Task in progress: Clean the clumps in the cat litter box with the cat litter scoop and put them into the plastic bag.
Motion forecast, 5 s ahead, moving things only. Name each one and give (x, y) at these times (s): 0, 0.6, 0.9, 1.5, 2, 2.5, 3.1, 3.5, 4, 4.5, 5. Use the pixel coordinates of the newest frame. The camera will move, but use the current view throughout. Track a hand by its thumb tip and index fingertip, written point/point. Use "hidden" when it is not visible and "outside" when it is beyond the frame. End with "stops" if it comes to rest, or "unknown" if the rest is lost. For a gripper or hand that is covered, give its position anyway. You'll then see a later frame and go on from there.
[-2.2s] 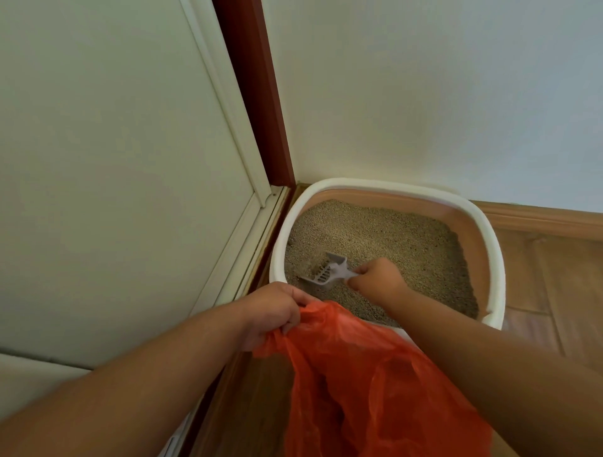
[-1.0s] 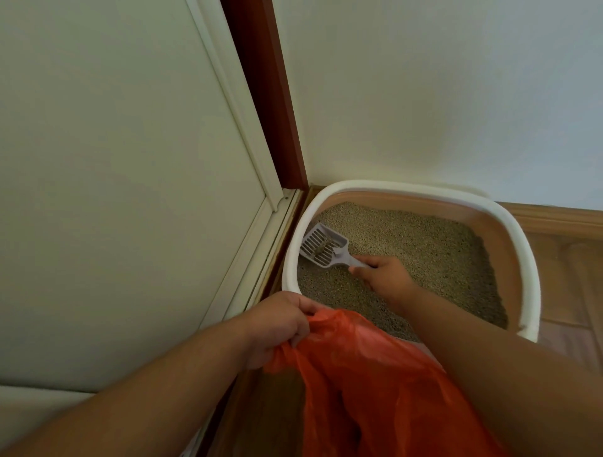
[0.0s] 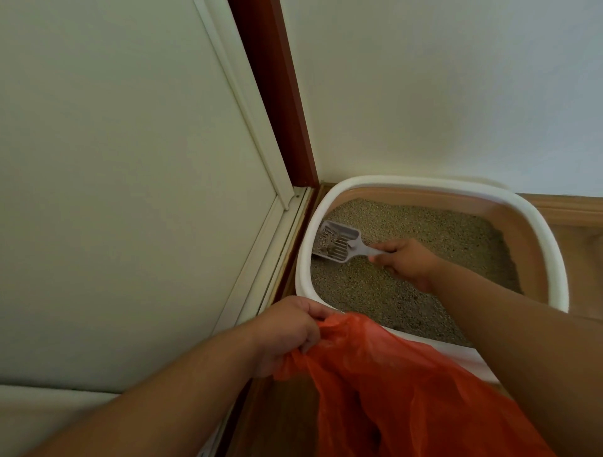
gray slotted litter scoop: (351, 246) (448, 243) (511, 262) (593, 309) outside hidden hidden (577, 359) (568, 338) (552, 369) outside
red plastic bag: (410, 400) (441, 422) (452, 420) (459, 424) (468, 446) outside (473, 455) (455, 429) stops
left hand: (304, 356)/(353, 332) (343, 346)/(393, 322) (355, 337)/(400, 302) (361, 325)/(394, 277) (360, 327)/(398, 277) (358, 330)/(399, 277) (361, 326)/(403, 278) (354, 324)/(383, 268) (353, 335)/(390, 278) (355, 335)/(394, 279) (360, 334)/(396, 277)
right hand: (374, 262)/(370, 253) (457, 259)/(451, 246) (500, 269)/(490, 255) (545, 283)/(518, 265) (527, 345)/(503, 337) (476, 367)/(449, 349) (503, 350)/(474, 339) (545, 288)/(518, 277) (535, 306)/(536, 297) (530, 329)/(525, 318) (466, 348)/(476, 331)

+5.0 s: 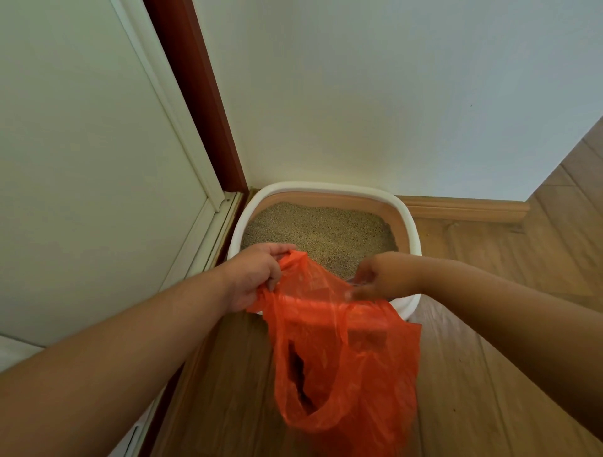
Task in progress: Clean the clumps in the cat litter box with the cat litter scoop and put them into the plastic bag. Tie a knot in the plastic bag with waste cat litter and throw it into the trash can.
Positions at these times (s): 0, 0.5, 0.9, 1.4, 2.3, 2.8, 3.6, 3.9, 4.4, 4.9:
red plastic bag: (343, 356) (339, 358) (368, 296) (373, 269) (367, 245) (386, 253) (414, 267) (390, 239) (371, 234) (387, 229)
left hand: (272, 294)/(301, 252) (261, 295)/(271, 274) (320, 208)/(310, 237) (313, 134)/(344, 132) (295, 137)/(328, 130) (406, 187)/(358, 152) (439, 159)/(447, 199) (373, 103)/(399, 141) (312, 135)/(351, 139) (285, 94)/(308, 130)
right hand: (349, 298)/(359, 288) (364, 241)/(357, 250) (397, 204)/(376, 205) (413, 160)/(408, 160) (440, 129)/(433, 79) (401, 111)/(366, 125) (448, 57)/(414, 65) (375, 181)/(361, 109) (461, 85)/(444, 103) (481, 98)/(449, 80)

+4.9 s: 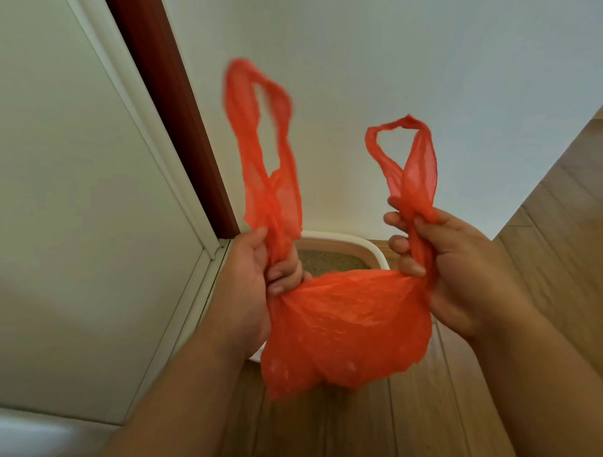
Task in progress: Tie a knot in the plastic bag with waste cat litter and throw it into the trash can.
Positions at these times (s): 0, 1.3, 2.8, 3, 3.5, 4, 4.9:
red plastic bag: (345, 325) (345, 352) (315, 346) (320, 346) (327, 324) (319, 335) (316, 337)
left hand: (269, 223)/(286, 258) (354, 262)/(359, 266) (326, 238)/(322, 251) (313, 246)/(316, 245) (294, 232)/(322, 241) (260, 243)/(273, 256) (285, 235)/(300, 232)
right hand: (413, 220)/(391, 205) (343, 232)/(315, 240) (334, 292)/(322, 249) (325, 293)/(311, 270) (373, 218)/(364, 249) (395, 227)/(403, 250) (370, 236)/(353, 247)

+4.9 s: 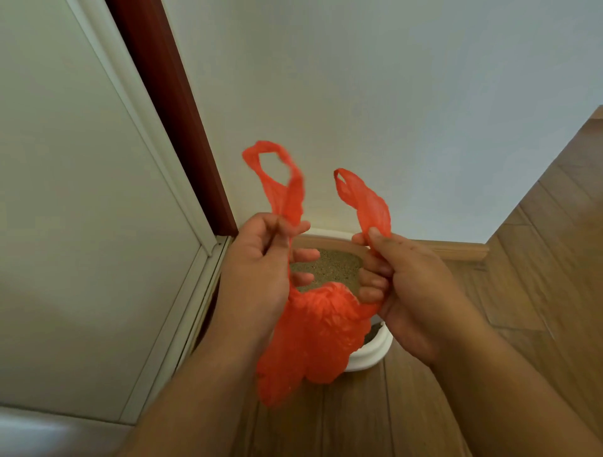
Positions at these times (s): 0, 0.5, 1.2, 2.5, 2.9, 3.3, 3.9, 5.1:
red plastic bag: (315, 334) (334, 354) (352, 331) (334, 323) (336, 321) (332, 320) (340, 321) (325, 304)
left hand: (283, 231)/(298, 228) (336, 288)/(348, 222) (356, 289)/(359, 275) (321, 260)/(333, 249) (330, 259)/(339, 256) (317, 260)/(321, 254) (335, 259)/(338, 256) (281, 239)/(296, 252)
right hand: (369, 233)/(352, 243) (338, 243)/(331, 272) (344, 250)/(356, 232) (330, 273)/(338, 283) (335, 269)/(344, 269) (341, 265)/(337, 283) (341, 258)/(334, 266) (367, 231)/(366, 219)

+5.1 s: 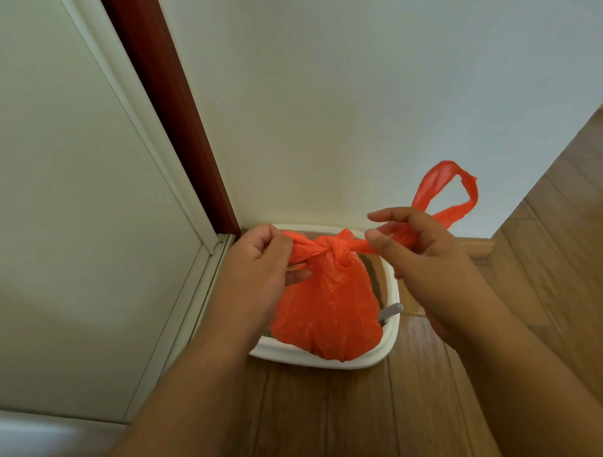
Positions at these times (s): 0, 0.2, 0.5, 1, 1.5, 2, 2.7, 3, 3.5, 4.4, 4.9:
red plastic bag: (328, 303) (333, 316) (329, 316) (331, 323) (359, 335) (359, 304) (343, 334) (340, 321) (327, 302) outside hidden
left hand: (282, 237)/(298, 251) (296, 240)/(297, 254) (295, 245)/(294, 256) (304, 246)/(301, 255) (332, 268)/(347, 243) (380, 345)/(346, 230) (337, 286)/(337, 294) (337, 283)/(338, 255) (307, 269)/(318, 252) outside unknown
right hand: (370, 229)/(368, 216) (329, 274)/(333, 214) (322, 278)/(360, 204) (316, 291)/(315, 229) (346, 258)/(342, 240) (358, 249)/(367, 240) (339, 284)/(351, 268) (356, 258)/(359, 251) (358, 258)/(346, 240) outside unknown

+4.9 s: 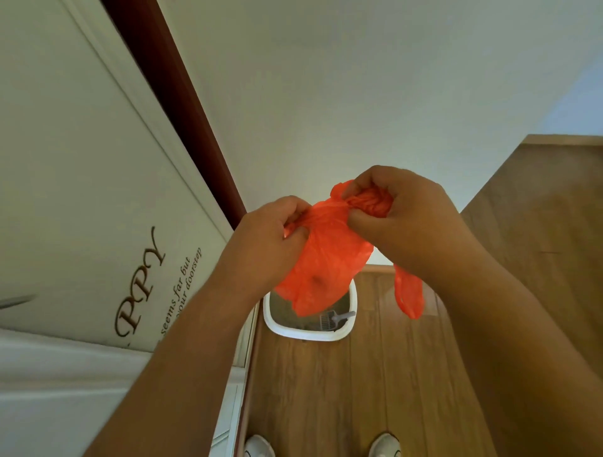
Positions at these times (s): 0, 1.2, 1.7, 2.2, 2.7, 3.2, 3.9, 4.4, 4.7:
red plastic bag: (322, 256) outside outside hidden hidden outside hidden hidden hidden
left hand: (304, 223)/(316, 212) outside outside unknown
right hand: (355, 216)/(338, 204) outside unknown

